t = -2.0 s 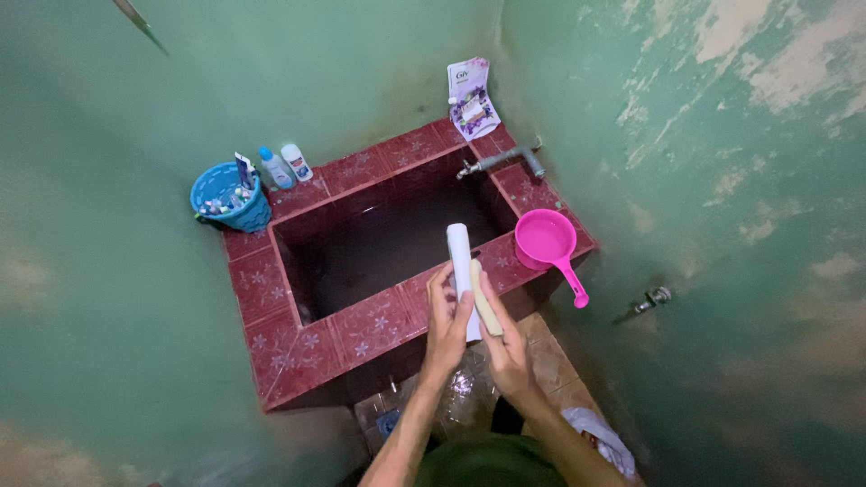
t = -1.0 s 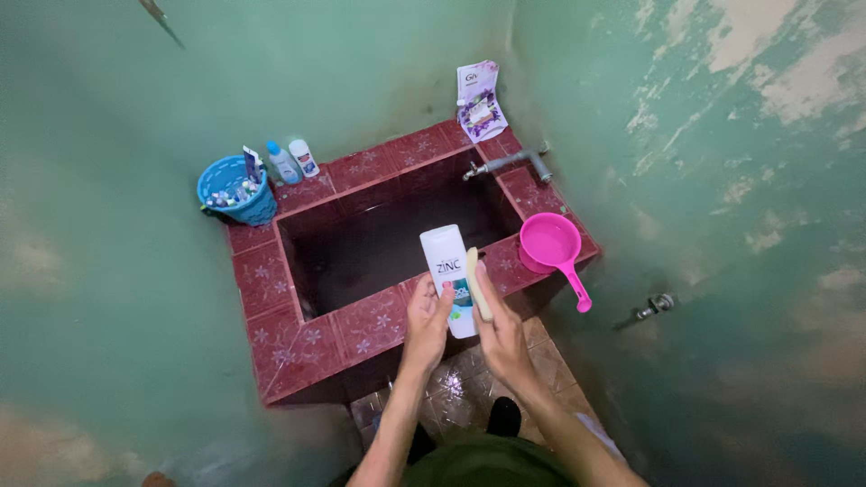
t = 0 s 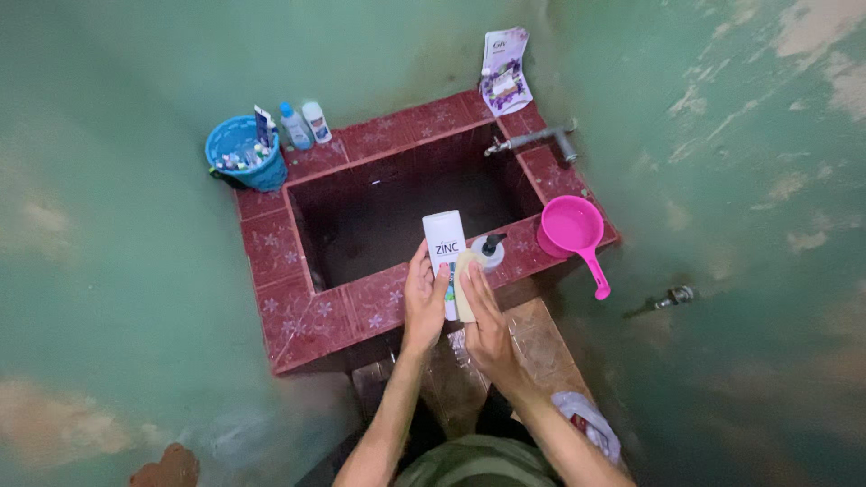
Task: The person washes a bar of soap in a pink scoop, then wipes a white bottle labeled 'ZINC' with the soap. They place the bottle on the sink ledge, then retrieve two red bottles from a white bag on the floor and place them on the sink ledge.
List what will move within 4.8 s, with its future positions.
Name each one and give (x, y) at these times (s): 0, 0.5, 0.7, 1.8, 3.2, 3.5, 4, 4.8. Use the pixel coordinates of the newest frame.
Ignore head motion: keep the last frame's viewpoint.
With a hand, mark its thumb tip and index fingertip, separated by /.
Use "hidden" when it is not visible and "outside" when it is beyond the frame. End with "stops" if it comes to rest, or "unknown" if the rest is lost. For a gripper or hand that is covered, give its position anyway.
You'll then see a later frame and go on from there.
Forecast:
white ZINC shampoo bottle: (447, 261) (421, 261) (413, 266) (402, 279) (407, 280) (409, 284) (401, 268) (403, 174)
folded pale yellow cloth: (467, 284) (458, 332) (468, 325) (465, 318) (441, 281) stops
left hand: (447, 268)/(431, 240) (418, 267)/(407, 240) (411, 273)/(403, 249) (402, 288)/(392, 270) (397, 302)/(388, 284) (402, 297)/(394, 282) (394, 282)/(388, 274) (395, 192)/(386, 178)
right hand: (474, 309)/(464, 272) (465, 351)/(455, 314) (475, 343)/(469, 309) (468, 326)/(462, 307) (431, 296)/(427, 276) (415, 294)/(422, 275) (403, 280)/(415, 260) (403, 189)/(415, 168)

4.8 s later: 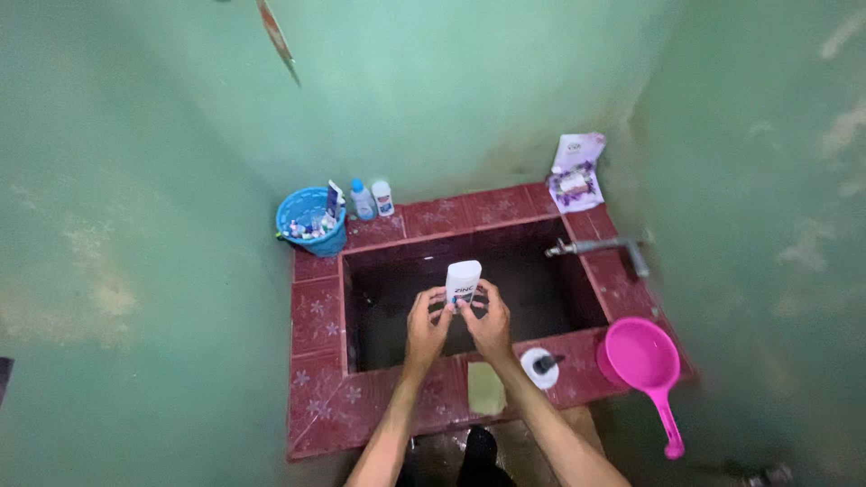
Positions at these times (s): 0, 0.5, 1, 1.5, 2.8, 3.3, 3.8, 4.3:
white ZINC shampoo bottle: (461, 285) (422, 219) (405, 197) (403, 190) stops
left hand: (450, 305)/(443, 287) (418, 243)/(406, 219) (403, 220)/(392, 199) (401, 222)/(380, 205) (460, 286)/(456, 270) (535, 364)/(529, 350) (551, 391)/(545, 367) (584, 425)/(539, 370)
right hand: (459, 301)/(475, 280) (424, 231)/(431, 210) (404, 208)/(413, 192) (401, 201)/(408, 185) (487, 231)/(490, 220) (573, 351)/(574, 332) (560, 376)/(558, 357) (569, 380)/(579, 367)

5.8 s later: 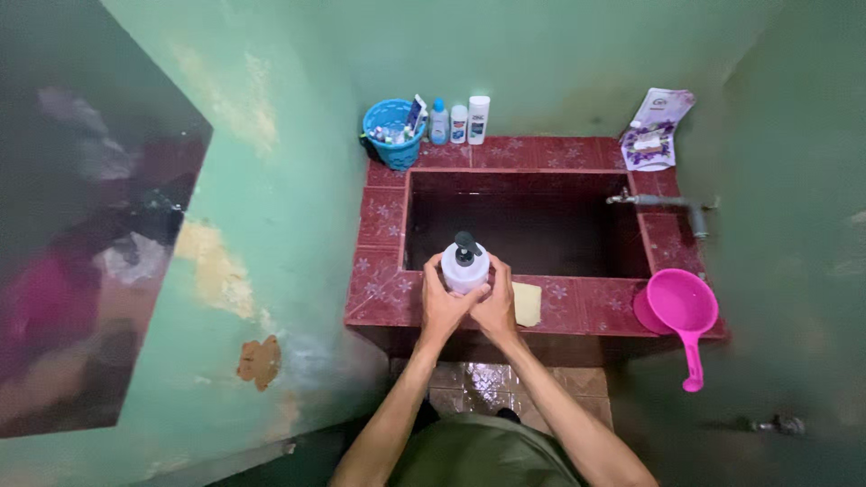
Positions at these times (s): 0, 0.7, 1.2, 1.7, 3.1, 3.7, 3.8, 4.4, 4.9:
white pump bottle with black top: (465, 266) (419, 231) (393, 199) (383, 190) (384, 186) (384, 186) hidden hidden hidden
left hand: (484, 289)/(446, 255) (406, 250)/(386, 225) (386, 205)/(371, 194) (382, 196)/(367, 187) (568, 336)/(570, 326) (742, 429)/(743, 422) (760, 431)/(761, 422) (780, 415)/(785, 404) (824, 421)/(831, 414)
right hand: (452, 292)/(487, 253) (412, 253)/(425, 210) (388, 205)/(399, 175) (381, 195)/(388, 171) (647, 400)/(647, 389) (805, 431)/(822, 422) (808, 420)/(824, 410) (803, 426)/(802, 416) (834, 425)/(843, 415)

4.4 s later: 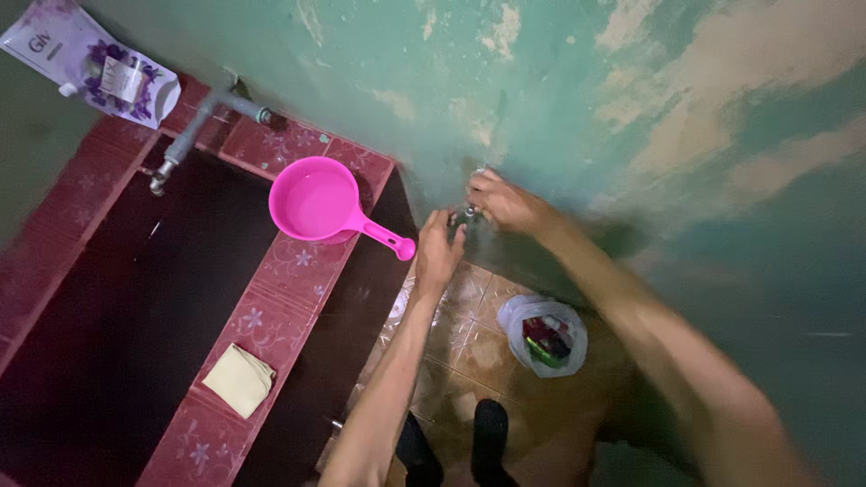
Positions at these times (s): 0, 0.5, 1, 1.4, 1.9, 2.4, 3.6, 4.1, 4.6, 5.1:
white plastic bag: (544, 337) (544, 337) (544, 337) (544, 337) (544, 337) (544, 337) (571, 374) (562, 377) (562, 393) (579, 427)
left hand: (461, 227)/(454, 215) (474, 207)/(471, 193) (455, 201)/(462, 189) (458, 215)/(454, 203) (448, 270)/(442, 251) (507, 335)/(506, 317) (539, 381)/(543, 369) (516, 361)/(519, 359) (506, 353)/(512, 332) (523, 349)/(524, 339)
right hand: (481, 211)/(471, 205) (482, 197)/(477, 181) (473, 199)/(477, 192) (471, 198)/(479, 191) (497, 247)/(504, 218) (573, 370)/(582, 352) (574, 380)/(578, 368) (557, 373)/(560, 365) (533, 391)/(544, 375) (542, 363)/(553, 352)

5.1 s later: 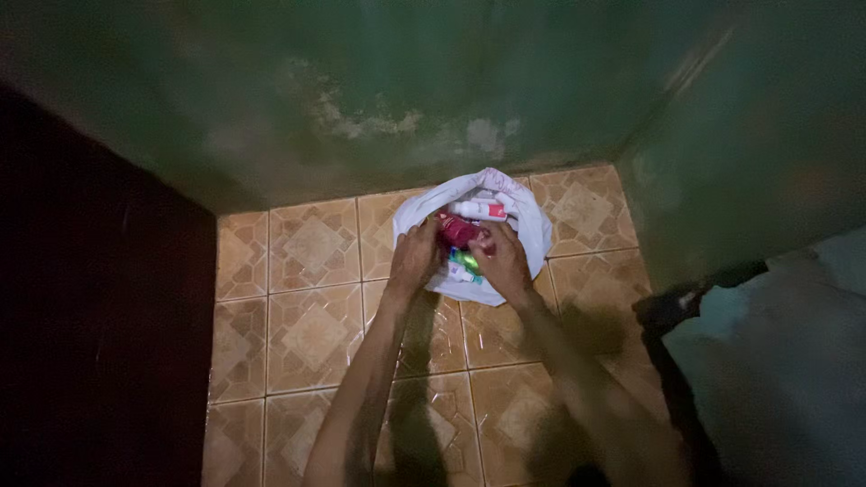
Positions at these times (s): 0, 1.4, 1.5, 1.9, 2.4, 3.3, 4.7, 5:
magenta bottle with green label: (460, 233) (487, 198) (492, 192) (474, 169) (438, 172) (408, 190) (417, 196) (423, 204)
small red bottle with narrow neck: (455, 228) (455, 228) (455, 228) (455, 228) (455, 228) (455, 228) (468, 215) (487, 204)
left hand: (441, 243)/(436, 229) (453, 223)/(443, 202) (454, 217)/(448, 200) (473, 194)/(462, 177) (456, 197)/(430, 173) (429, 208)/(409, 190) (435, 216)/(415, 194) (441, 224)/(419, 201)
right hand: (471, 244)/(480, 224) (510, 214)/(519, 210) (514, 210)/(522, 204) (479, 217)/(505, 185) (444, 227)/(465, 189) (467, 232)/(479, 216) (473, 233)/(476, 225) (482, 242)/(483, 219)

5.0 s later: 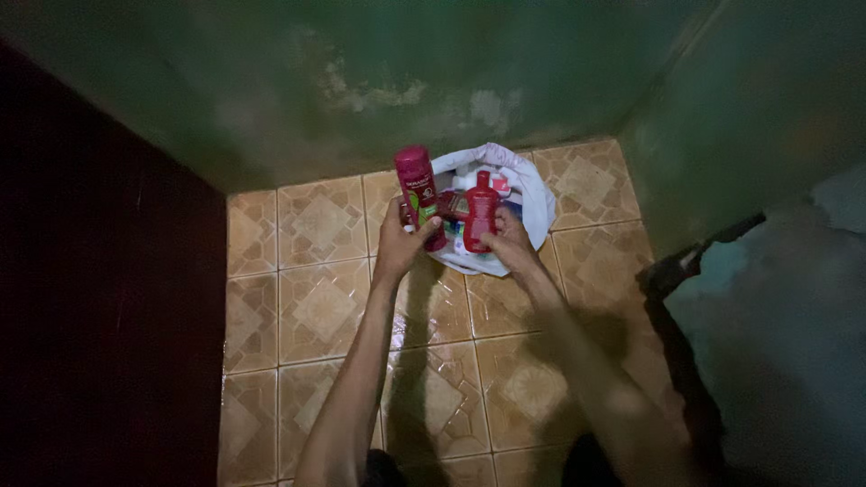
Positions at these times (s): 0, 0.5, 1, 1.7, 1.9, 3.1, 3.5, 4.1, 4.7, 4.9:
magenta bottle with green label: (421, 198) (440, 186) (365, 227) hidden hidden hidden hidden hidden hidden hidden
small red bottle with narrow neck: (480, 214) (498, 196) (504, 223) hidden hidden hidden hidden hidden hidden hidden
left hand: (439, 221)/(416, 197) (461, 217)/(434, 181) (401, 282)/(338, 229) unknown
right hand: (482, 236)/(482, 212) (495, 221)/(502, 189) (508, 263)/(520, 224) unknown

